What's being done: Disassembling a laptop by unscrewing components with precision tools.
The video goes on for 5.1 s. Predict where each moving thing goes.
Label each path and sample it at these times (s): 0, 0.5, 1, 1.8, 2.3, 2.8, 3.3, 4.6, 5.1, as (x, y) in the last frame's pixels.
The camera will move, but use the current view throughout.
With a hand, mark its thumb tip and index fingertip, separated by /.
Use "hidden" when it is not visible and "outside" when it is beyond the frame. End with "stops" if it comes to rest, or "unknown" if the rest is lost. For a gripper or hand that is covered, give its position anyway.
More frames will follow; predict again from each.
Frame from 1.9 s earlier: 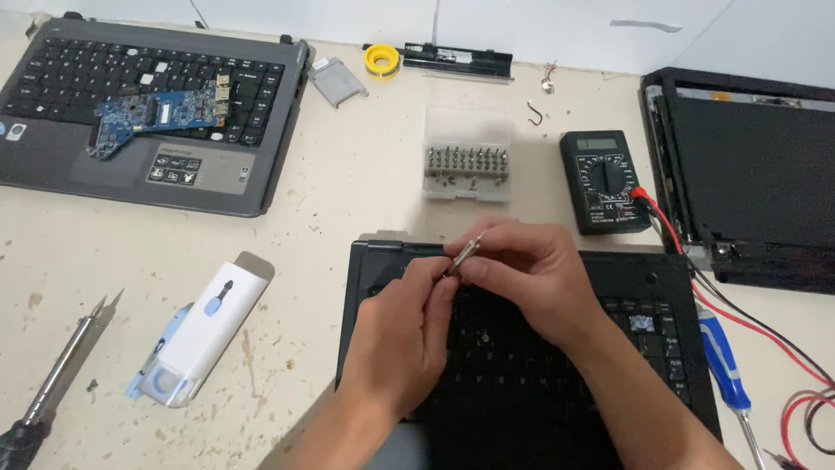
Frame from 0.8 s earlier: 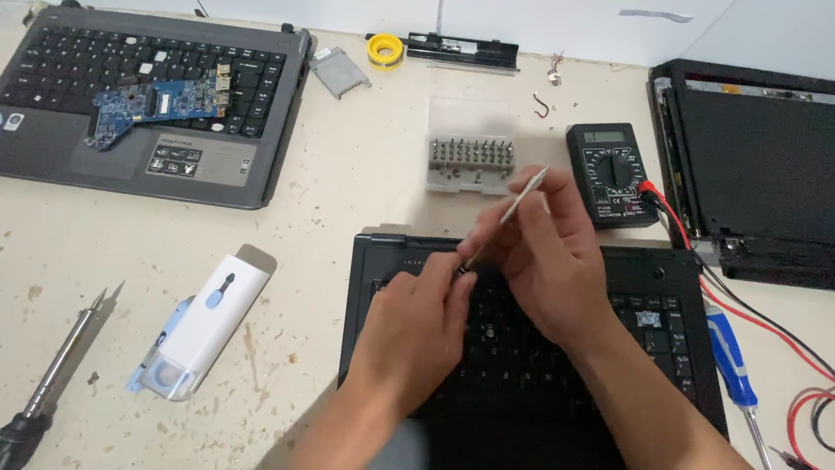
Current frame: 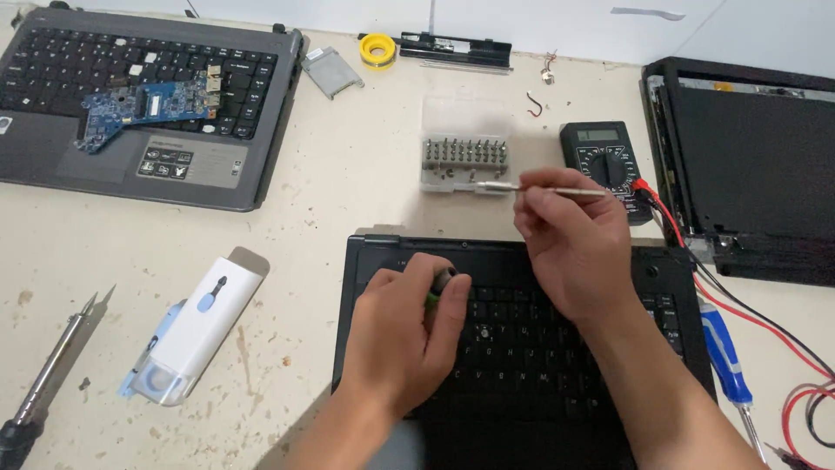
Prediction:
green-handled precision screwdriver: (436, 290) (426, 284) (460, 322) (469, 322) (469, 321) (469, 320) hidden (451, 268) (453, 269)
metal screwdriver extension shaft: (541, 189) (521, 197) (507, 205) (496, 200) (497, 204) (494, 209) (532, 185) (499, 216) (499, 218)
small screwdriver bit: (472, 185) (470, 229) (469, 240) (469, 242) (470, 240) (469, 243) (482, 201) (539, 160) (548, 164)
left hand: (461, 287)/(457, 281) (448, 275)/(453, 268) (484, 309)/(481, 311) (490, 309)/(490, 304) (489, 310)/(487, 305) (490, 309)/(487, 302) (475, 287)/(481, 276) (459, 278)/(461, 263) (459, 280)/(461, 263)
right hand: (540, 196)/(528, 178) (506, 199)/(537, 137) (508, 198)/(531, 126) (494, 210)/(496, 168) (506, 203)/(521, 155) (492, 212)/(504, 167) (559, 170)/(561, 153) (513, 220)/(506, 190) (509, 220)/(509, 192)

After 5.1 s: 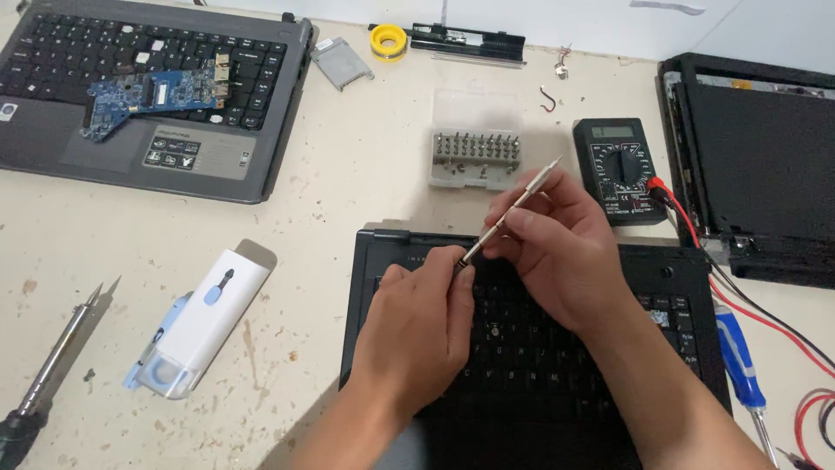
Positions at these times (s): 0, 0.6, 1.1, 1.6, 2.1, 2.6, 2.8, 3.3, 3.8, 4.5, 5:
green-handled precision screwdriver: (459, 268) (461, 265) (456, 268) (455, 265) (455, 264) (474, 277) (478, 282) (472, 276) stops
metal screwdriver extension shaft: (506, 217) (493, 227) (468, 251) (469, 247) (469, 247) (487, 264) (492, 272) (487, 264) (489, 257) stops
small screwdriver bit: (557, 162) (522, 192) (482, 232) (485, 228) (484, 229) (522, 196) (515, 195) (462, 118) (438, 127) hidden hidden
left hand: (465, 279)/(467, 261) (467, 278)/(465, 260) (465, 277)/(463, 256) (466, 275)/(469, 256) (467, 275)/(467, 251) (478, 286)/(486, 271) (482, 289)/(488, 274) (477, 282)/(483, 268) (481, 275)/(483, 265) stops
right hand: (517, 218)/(517, 190) (487, 258)/(484, 230) (480, 250)/(473, 255) (519, 228)/(491, 215) (500, 241)/(487, 214) (544, 189)/(536, 183) (533, 191)/(525, 184) (467, 108)/(465, 104) (444, 128)/(439, 122) (482, 116)/(467, 106) (458, 149)/(460, 148)

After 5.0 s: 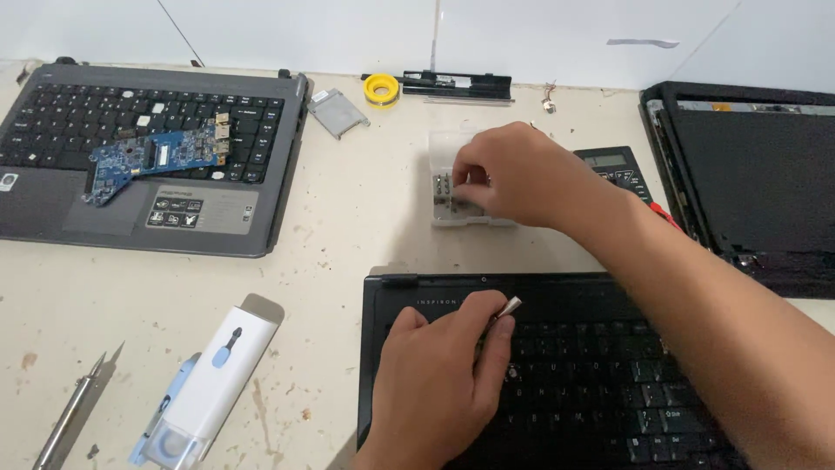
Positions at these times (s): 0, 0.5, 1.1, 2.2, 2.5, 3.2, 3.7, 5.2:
green-handled precision screwdriver: (493, 322) (494, 326) (487, 316) (476, 314) (468, 309) (564, 248) (554, 246) (503, 241)
metal screwdriver extension shaft: (510, 305) (510, 309) (500, 301) (492, 297) (412, 305) (503, 275) (499, 274) (495, 282)
small screwdriver bit: hidden (468, 183) (521, 287) (502, 285) (388, 304) (489, 280) (487, 281) (494, 292)
left hand: (505, 327)/(506, 315) (503, 329)/(505, 315) (498, 324)/(502, 300) (484, 328)/(489, 307) (461, 315)/(461, 283) (461, 326)/(466, 287) stops
right hand: (466, 194)/(467, 192) (480, 180)/(471, 185) (539, 282)/(546, 285) (516, 301)/(503, 281) (489, 354)/(472, 260) (567, 230)/(568, 226) (547, 236)/(553, 229) (501, 242)/(501, 208)

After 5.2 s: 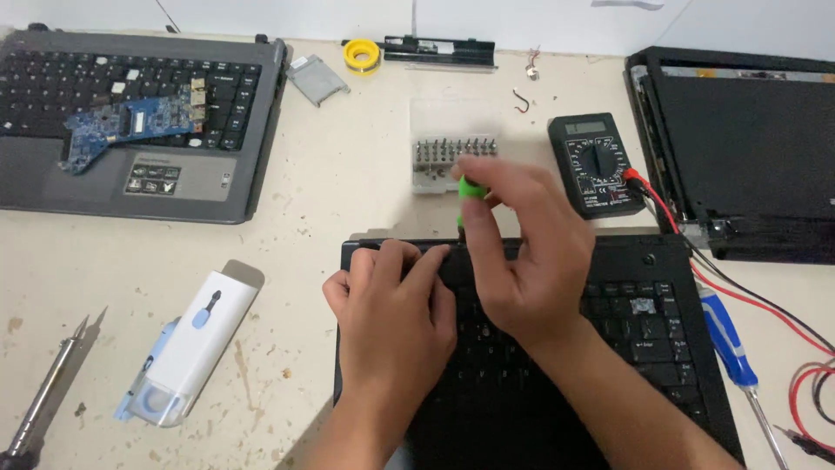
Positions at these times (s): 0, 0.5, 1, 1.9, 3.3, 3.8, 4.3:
green-handled precision screwdriver: (470, 196) (501, 204) (506, 199) (497, 204) stops
right hand: (468, 198)/(466, 162) (496, 195)/(514, 174) (525, 185)/(532, 157) (498, 195)/(513, 174) (502, 196)/(525, 172) (520, 195)/(525, 161) (495, 205)/(518, 171)

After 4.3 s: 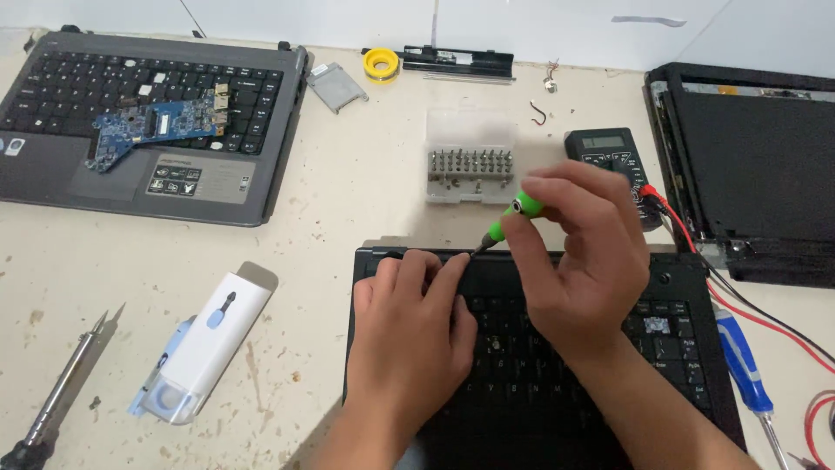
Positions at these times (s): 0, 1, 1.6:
right hand: (507, 215)/(530, 183) (531, 210)/(536, 177) (529, 209)/(534, 175)

